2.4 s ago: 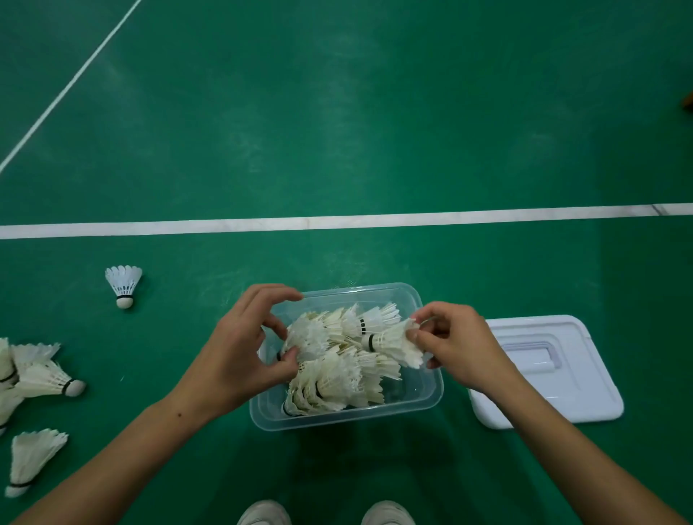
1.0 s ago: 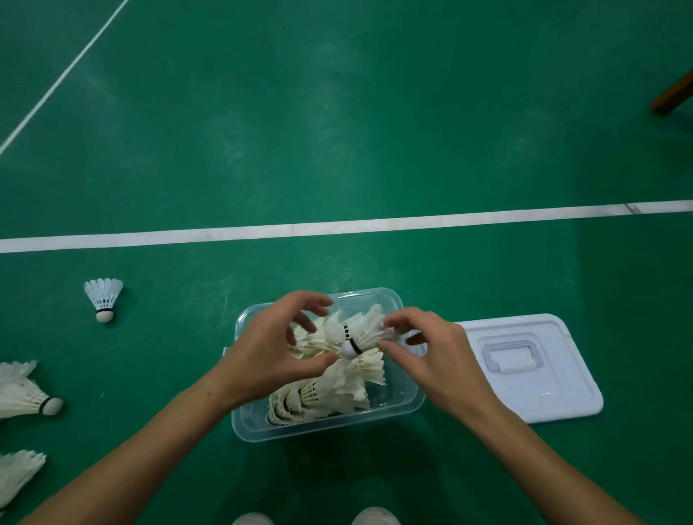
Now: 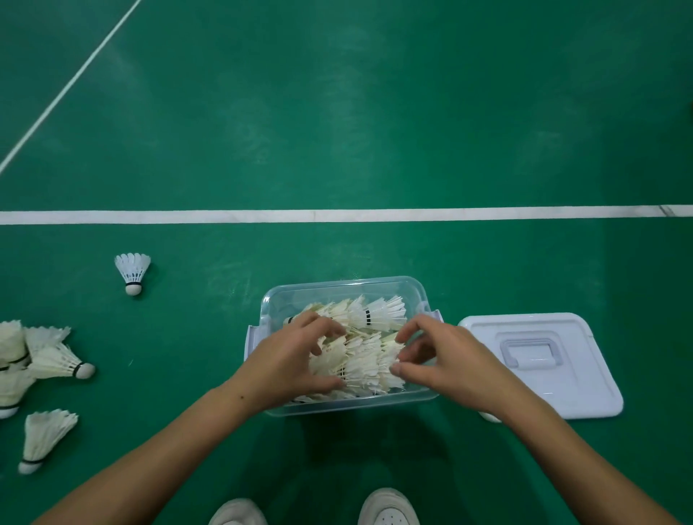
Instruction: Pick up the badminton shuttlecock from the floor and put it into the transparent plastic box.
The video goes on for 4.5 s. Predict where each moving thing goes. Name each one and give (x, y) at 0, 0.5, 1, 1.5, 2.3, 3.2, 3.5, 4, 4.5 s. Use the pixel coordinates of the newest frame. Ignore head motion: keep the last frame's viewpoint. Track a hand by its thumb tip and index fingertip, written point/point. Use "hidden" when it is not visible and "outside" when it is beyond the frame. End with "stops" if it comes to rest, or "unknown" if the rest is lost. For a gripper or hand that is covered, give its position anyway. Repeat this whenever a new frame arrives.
cream feather shuttlecock: (61, 364) (61, 364) (61, 364) (43, 364) (153, 288) (297, 338) (294, 340) hidden hidden
pair of cream shuttlecocks: (33, 420) (33, 420) (33, 420) (30, 401) (76, 370) (249, 306) (262, 308) (285, 306) (253, 320)
left hand: (347, 383)/(346, 334) (231, 327)/(214, 289) (13, 426)/outside (46, 414)/outside (77, 393)/(43, 375) (256, 338)/(236, 308) (269, 340)/(253, 308) (284, 335)/(282, 297) (255, 337)/(252, 279)
right hand: (390, 370)/(403, 347) (301, 306)/(315, 271) (93, 349)/(100, 323) (44, 369)/(8, 354) (153, 298)/(165, 291) (283, 350)/(295, 343) (299, 325)/(303, 315) (303, 309)/(299, 302) (302, 345)/(301, 336)

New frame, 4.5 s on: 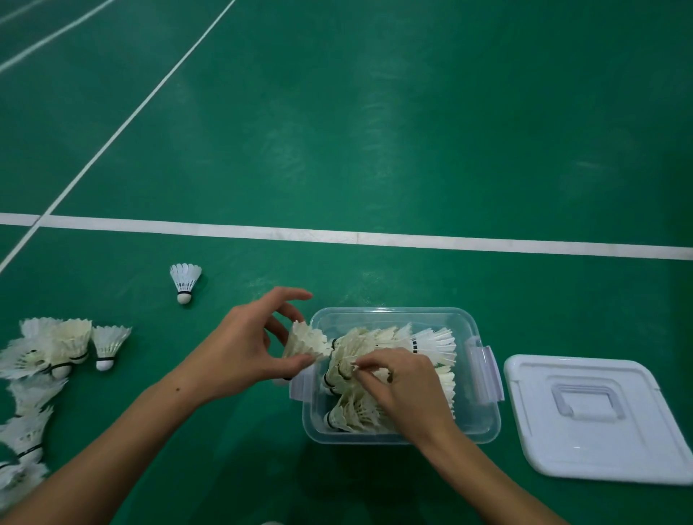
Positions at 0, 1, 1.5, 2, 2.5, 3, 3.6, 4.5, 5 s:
pair of cream shuttlecocks: (307, 343) (362, 327) (377, 353) (370, 364) hidden hidden hidden hidden hidden
bright white shuttlecock: (185, 281) (185, 281) (185, 281) (185, 281) (185, 281) (185, 281) (181, 282) (306, 277) (445, 361)
pair of cream and white shuttlecocks: (91, 343) (91, 343) (91, 343) (91, 343) (91, 343) (91, 343) (115, 340) (238, 291) (327, 317)
left hand: (313, 362)/(314, 303) (362, 351)/(366, 297) (348, 384)/(346, 345) (356, 380)/(355, 334) (274, 324)/(263, 293) (99, 351)/(77, 324) (108, 343)/(117, 311) (234, 298)/(228, 289) (330, 327)/(325, 316)
right hand: (353, 372)/(352, 363) (378, 335)/(378, 335) (397, 372)/(397, 367) (384, 385)/(389, 379) (344, 309)/(351, 297) (180, 305)/(188, 294) (181, 275)/(162, 256) (320, 278)/(318, 245) (465, 373)/(462, 339)

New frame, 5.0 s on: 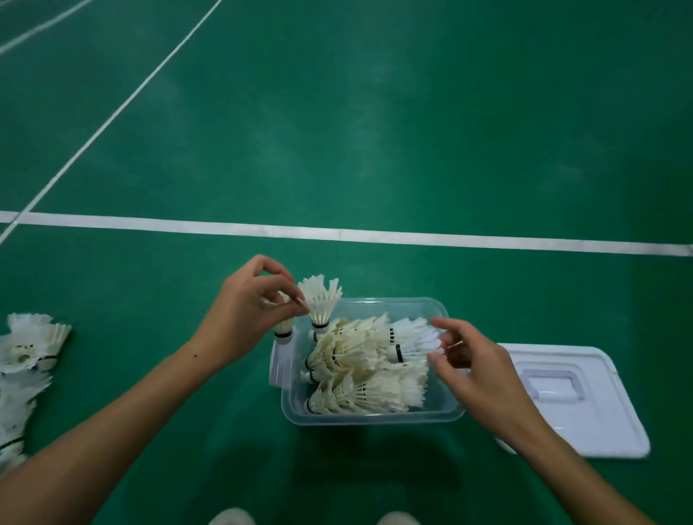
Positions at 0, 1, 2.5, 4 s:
bright white shuttlecock: (415, 345) hidden (383, 349) (383, 349)
pair of cream and white shuttlecocks: (304, 305) (360, 305) (368, 286) (409, 339)
left hand: (304, 313)/(300, 303) (354, 305)/(355, 302) (372, 298)/(380, 258) (346, 357)/(346, 311)
right hand: (432, 355)/(429, 324) (372, 322)/(377, 283) (393, 320)/(401, 280) (415, 355)/(428, 327)

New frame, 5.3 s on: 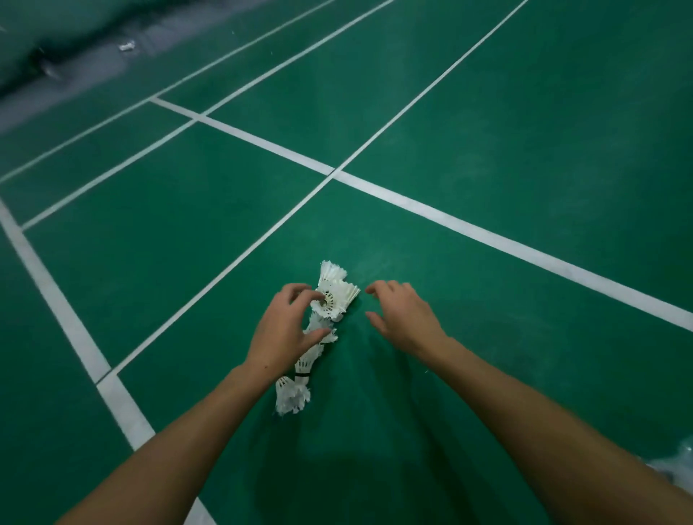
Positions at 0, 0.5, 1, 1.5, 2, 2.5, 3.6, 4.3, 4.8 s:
ivory feather shuttlecock: (343, 298) (353, 295) (482, 307) outside outside outside outside stops
pair of white feather shuttlecocks: (328, 289) (337, 281) (396, 292) outside outside outside outside outside outside
left hand: (330, 331)/(324, 297) (329, 285)/(347, 246) (393, 293)/(395, 278) outside outside outside outside outside outside
right hand: (368, 312)/(371, 290) (365, 297)/(362, 274) (489, 314)/(492, 287) outside outside outside outside outside outside

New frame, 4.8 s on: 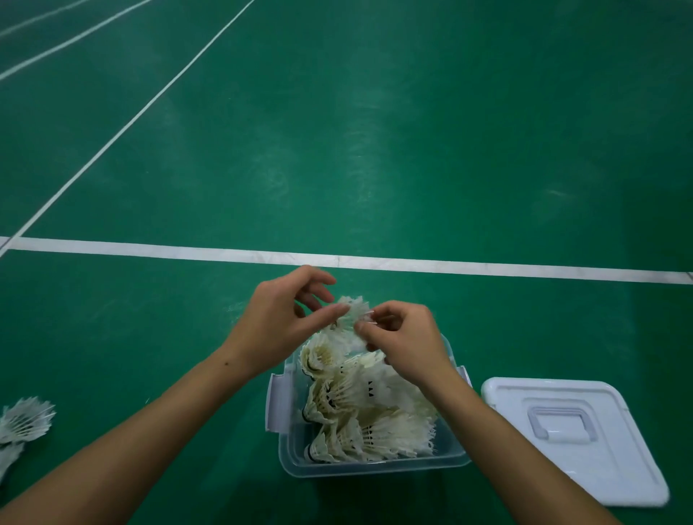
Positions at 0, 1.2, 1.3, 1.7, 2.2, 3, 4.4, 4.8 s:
pair of white feather shuttlecocks: (349, 322) (343, 353) stops
frayed white shuttlecock: (26, 420) (26, 420) (26, 420) (26, 420) (26, 420) (24, 416) (320, 427) (317, 437)
pair of worn white shuttlecocks: outside outside outside outside outside outside (270, 377) (293, 381)
left hand: (342, 310)/(332, 287) (324, 374)/(317, 335) (320, 361)/(310, 320) (169, 358)/(154, 324) outside outside (282, 395)/(267, 383) (305, 407)/(294, 392)
right hand: (359, 324)/(365, 326) (379, 341)/(399, 328) (384, 327)/(403, 314) (252, 318)/(267, 301) (34, 407)/(47, 387) (34, 412)/(25, 398) (326, 441)/(321, 435) (345, 416)/(347, 396)

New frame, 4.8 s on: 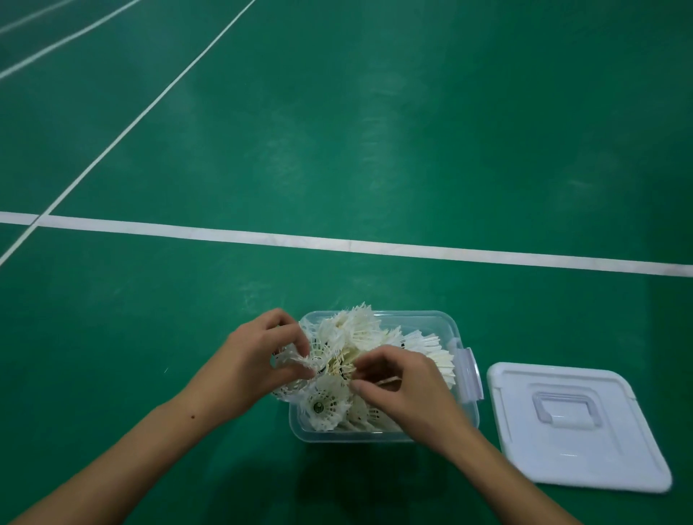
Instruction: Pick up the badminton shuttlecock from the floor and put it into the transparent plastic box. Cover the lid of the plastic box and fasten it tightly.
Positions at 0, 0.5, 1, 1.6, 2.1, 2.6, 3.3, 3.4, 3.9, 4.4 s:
pair of worn white shuttlecocks: (303, 352) (314, 349) (275, 356) (305, 358) (343, 343) (387, 383) (342, 401) stops
left hand: (314, 376)/(304, 361) (325, 362)/(329, 330) (293, 355)/(293, 317) (328, 358)/(321, 345) (357, 319)/(350, 303) (342, 364)/(331, 343) (334, 414)/(338, 370) (341, 412)/(341, 361) (501, 358)/(472, 316) (577, 424)/(530, 375)
right hand: (352, 386)/(355, 369) (341, 356)/(342, 342) (348, 423)/(350, 412) (352, 422)/(350, 397) (352, 362)/(355, 339) (401, 404)/(402, 402) (363, 430)/(362, 398) (374, 419)/(376, 392) (524, 352)/(535, 338) (642, 432)/(661, 416)

